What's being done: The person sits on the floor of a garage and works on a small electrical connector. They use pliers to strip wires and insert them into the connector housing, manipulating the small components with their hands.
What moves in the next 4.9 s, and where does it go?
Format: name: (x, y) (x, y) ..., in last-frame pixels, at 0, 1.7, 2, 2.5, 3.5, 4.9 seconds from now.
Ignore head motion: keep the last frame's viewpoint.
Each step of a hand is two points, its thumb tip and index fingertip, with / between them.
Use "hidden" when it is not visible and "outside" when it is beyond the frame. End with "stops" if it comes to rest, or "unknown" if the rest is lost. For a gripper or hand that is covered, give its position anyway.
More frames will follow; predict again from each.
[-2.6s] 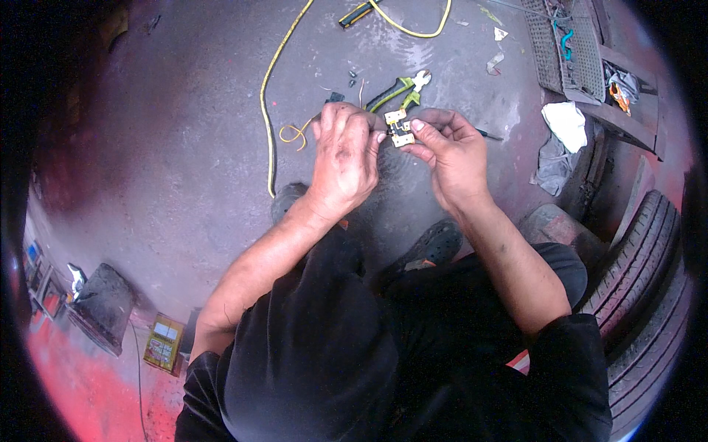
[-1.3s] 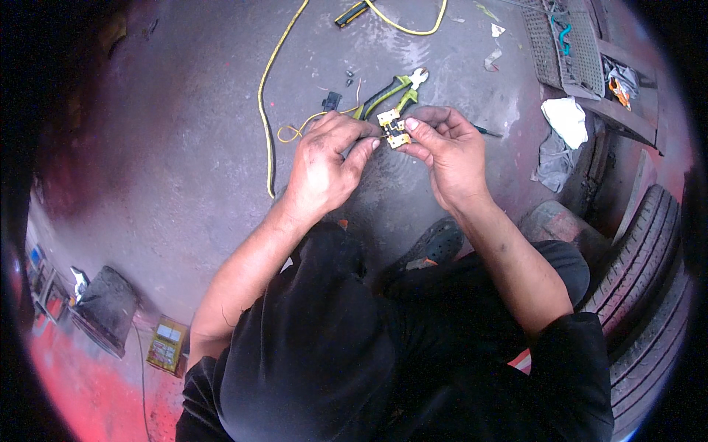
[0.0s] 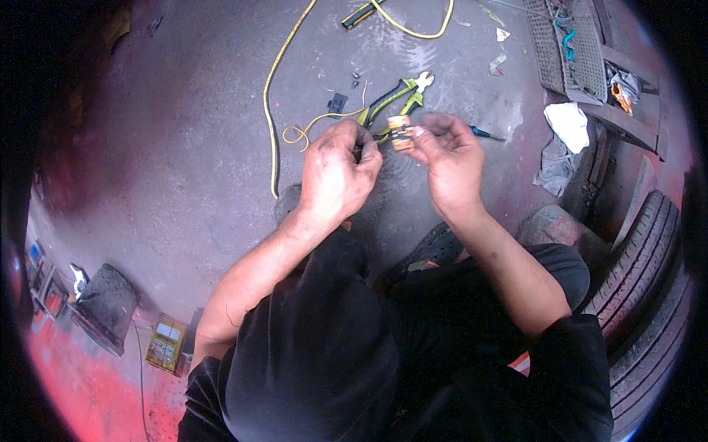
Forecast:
small copper and black electrical connector: (400, 133) (392, 135) (393, 136) (392, 136) (404, 148) (394, 134)
short thin yellow wire piece: (382, 134) (375, 112) (377, 109) (379, 111) (401, 121) hidden
left hand: (372, 143)/(362, 143) (360, 113)/(358, 115) (364, 111)/(362, 112) (367, 112)/(364, 112) (395, 118)/(383, 111) (381, 145)/(375, 136)
right hand: (420, 126)/(422, 118) (403, 142)/(396, 102) (405, 142)/(398, 101) (405, 141)/(398, 102) (408, 121)/(400, 122) (404, 133)/(398, 110)

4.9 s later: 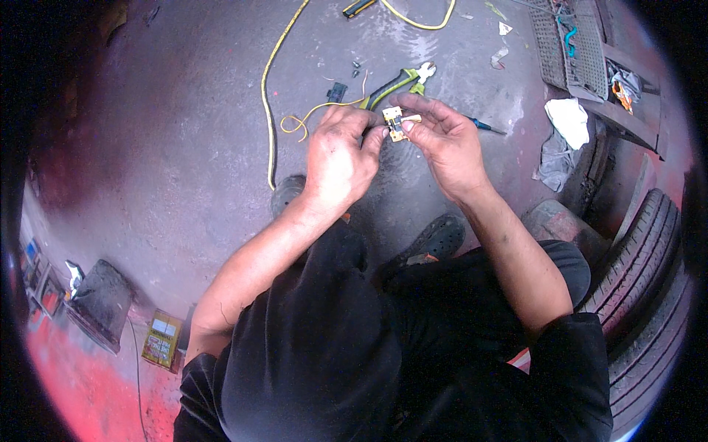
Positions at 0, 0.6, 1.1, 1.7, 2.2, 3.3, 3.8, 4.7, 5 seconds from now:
small copper and black electrical connector: (396, 124) (396, 127) (397, 128) (397, 127) (395, 128) (394, 143) (374, 121) (328, 77) (329, 77)
short thin yellow wire piece: hidden hidden hidden (385, 130) hidden (374, 123) (360, 113) (326, 91) (317, 90)
left hand: (382, 134)/(376, 126) (383, 134)/(377, 128) (382, 141)/(375, 133) (378, 138)/(371, 132) (378, 138)/(369, 135) (360, 127)/(353, 126) (311, 96)/(299, 100) (303, 90)/(296, 83) (310, 95)/(301, 90)
right hand: (406, 123)/(400, 99) (406, 125)/(402, 103) (409, 127)/(406, 108) (409, 128)/(410, 105) (408, 129)/(408, 107) (408, 122)/(393, 115) (329, 86)/(334, 89) (349, 71)/(340, 50) (344, 83)/(343, 47)

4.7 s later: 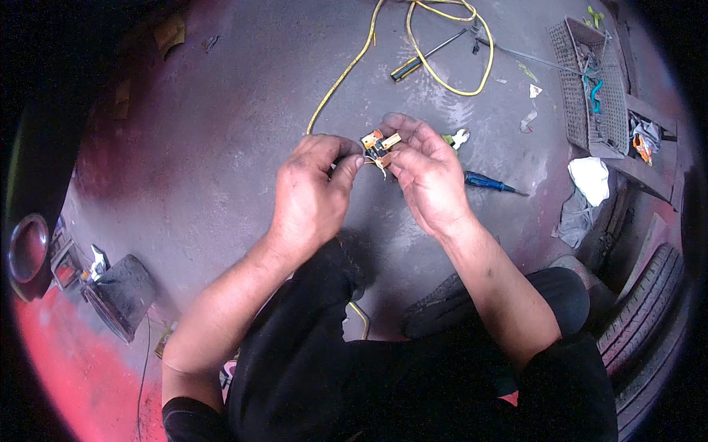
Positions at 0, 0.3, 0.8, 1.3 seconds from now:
left hand: (356, 160)/(351, 151) (361, 163)/(354, 157) (360, 167)/(350, 164) (360, 167)/(353, 167)
right hand: (395, 146)/(388, 122) (391, 159)/(391, 121) (385, 172)/(388, 130) (382, 175)/(387, 141)

